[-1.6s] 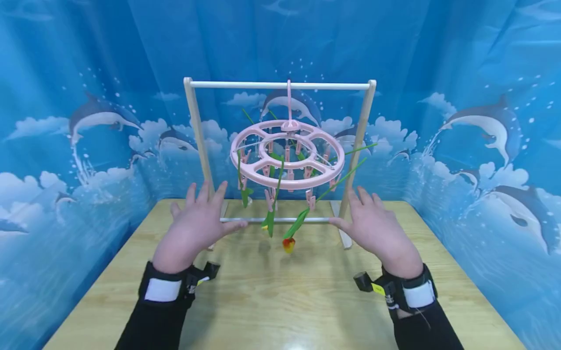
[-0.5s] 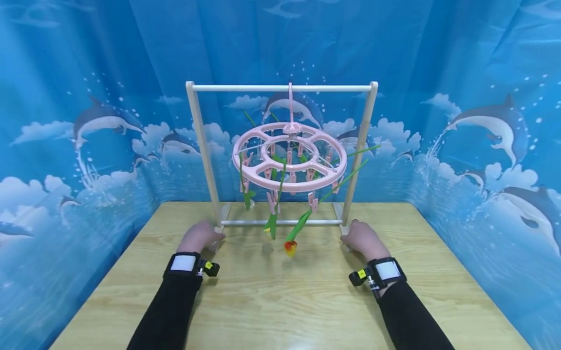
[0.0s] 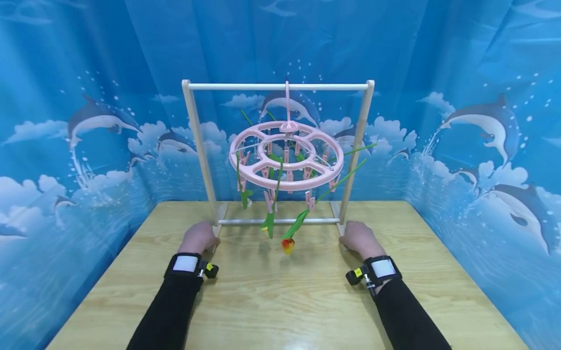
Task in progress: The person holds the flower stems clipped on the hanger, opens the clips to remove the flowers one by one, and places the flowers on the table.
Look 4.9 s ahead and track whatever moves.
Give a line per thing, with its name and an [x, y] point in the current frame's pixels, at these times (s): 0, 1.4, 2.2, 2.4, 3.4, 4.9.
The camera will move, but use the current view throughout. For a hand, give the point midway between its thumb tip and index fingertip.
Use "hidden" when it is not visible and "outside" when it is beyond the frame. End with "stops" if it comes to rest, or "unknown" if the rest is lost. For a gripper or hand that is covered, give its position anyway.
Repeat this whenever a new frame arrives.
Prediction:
pink round clip hanger: [287, 156] [289, 160] [289, 164] [289, 166] [289, 164] [284, 167]
pale yellow tulip: [272, 213] [272, 213] [272, 213] [272, 213] [268, 228] [272, 227]
left hand: [213, 243] [214, 254] [214, 251] [217, 229] [274, 232] [279, 228]
right hand: [344, 240] [350, 249] [355, 246] [370, 222] [302, 213] [304, 214]

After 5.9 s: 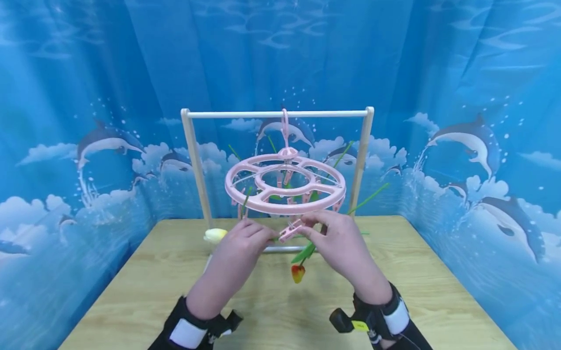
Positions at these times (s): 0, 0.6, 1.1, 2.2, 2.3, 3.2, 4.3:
pale yellow tulip: [268, 236] [270, 241] [275, 271] [268, 264] [268, 263] [268, 253] [269, 264]
left hand: [275, 243] [273, 247] [273, 277] [266, 269] [267, 267] [266, 259] [266, 270]
right hand: [296, 227] [303, 230] [303, 231] [307, 250] [307, 260] [308, 260] [307, 266]

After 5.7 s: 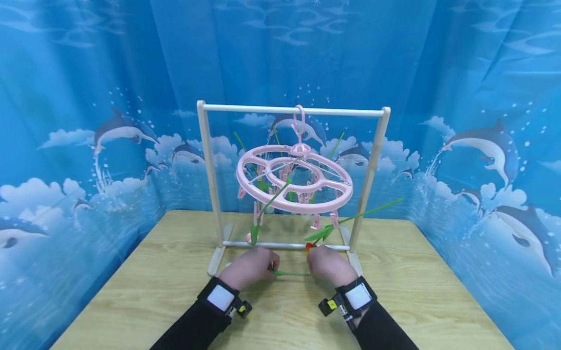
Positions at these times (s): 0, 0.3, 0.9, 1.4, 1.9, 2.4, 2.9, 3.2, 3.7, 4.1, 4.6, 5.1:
left hand: [272, 278] [271, 280] [271, 281] [272, 281] [271, 283] [271, 282] [278, 273] [293, 251] [290, 235] [290, 232] [289, 215] [274, 208]
right hand: [317, 273] [314, 274] [312, 276] [309, 274] [310, 276] [311, 278] [300, 275] [294, 253] [312, 209] [310, 209] [302, 211] [313, 205]

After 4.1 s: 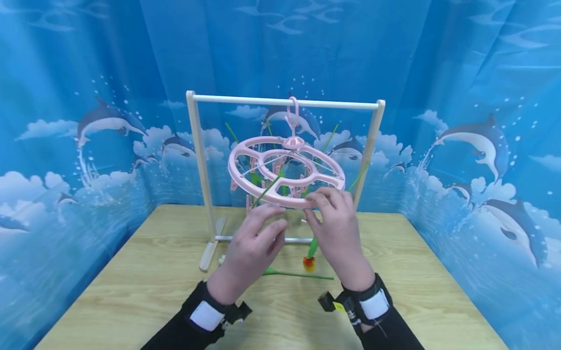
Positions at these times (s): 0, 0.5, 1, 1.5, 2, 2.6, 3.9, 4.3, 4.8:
red-orange tulip: [315, 242] [315, 242] [315, 242] [315, 242] [315, 242] [315, 242] [315, 242] [280, 233] [281, 237]
left hand: [284, 228] [282, 210] [267, 203] [276, 206] [263, 200] [274, 204] [269, 218] [276, 247] [275, 241]
right hand: [304, 204] [295, 207] [307, 200] [297, 205] [310, 201] [303, 203] [321, 198] [321, 199] [318, 203]

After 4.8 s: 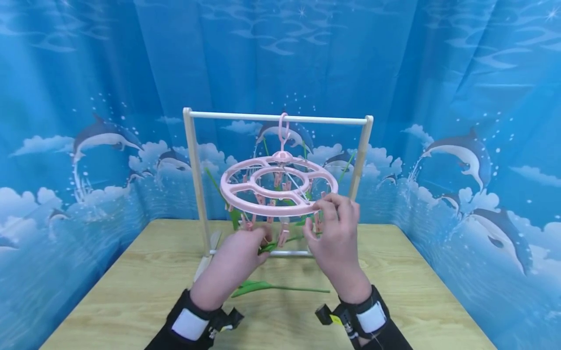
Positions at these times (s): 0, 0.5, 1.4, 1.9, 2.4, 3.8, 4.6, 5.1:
red-orange tulip: [275, 245] [273, 247] [273, 248] [272, 250] [273, 249] [273, 256] [272, 259] [272, 262]
left hand: [270, 251] [270, 252] [270, 251] [268, 254] [266, 254] [259, 259] [259, 263] [258, 267]
right hand: [311, 213] [288, 229] [290, 236] [291, 236] [287, 236] [294, 260] [293, 264] [294, 266]

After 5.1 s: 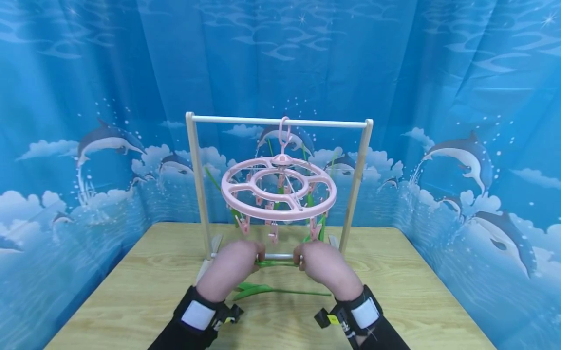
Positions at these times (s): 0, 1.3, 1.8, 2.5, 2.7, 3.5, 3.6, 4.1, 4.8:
red-orange tulip: [273, 263] [274, 273] [275, 277] [275, 282] [275, 283] [276, 286] stops
left hand: [260, 269] [259, 278] [259, 280] [259, 282] stops
right hand: [296, 269] [296, 279] [295, 283] [297, 286] [299, 286] [298, 289] stops

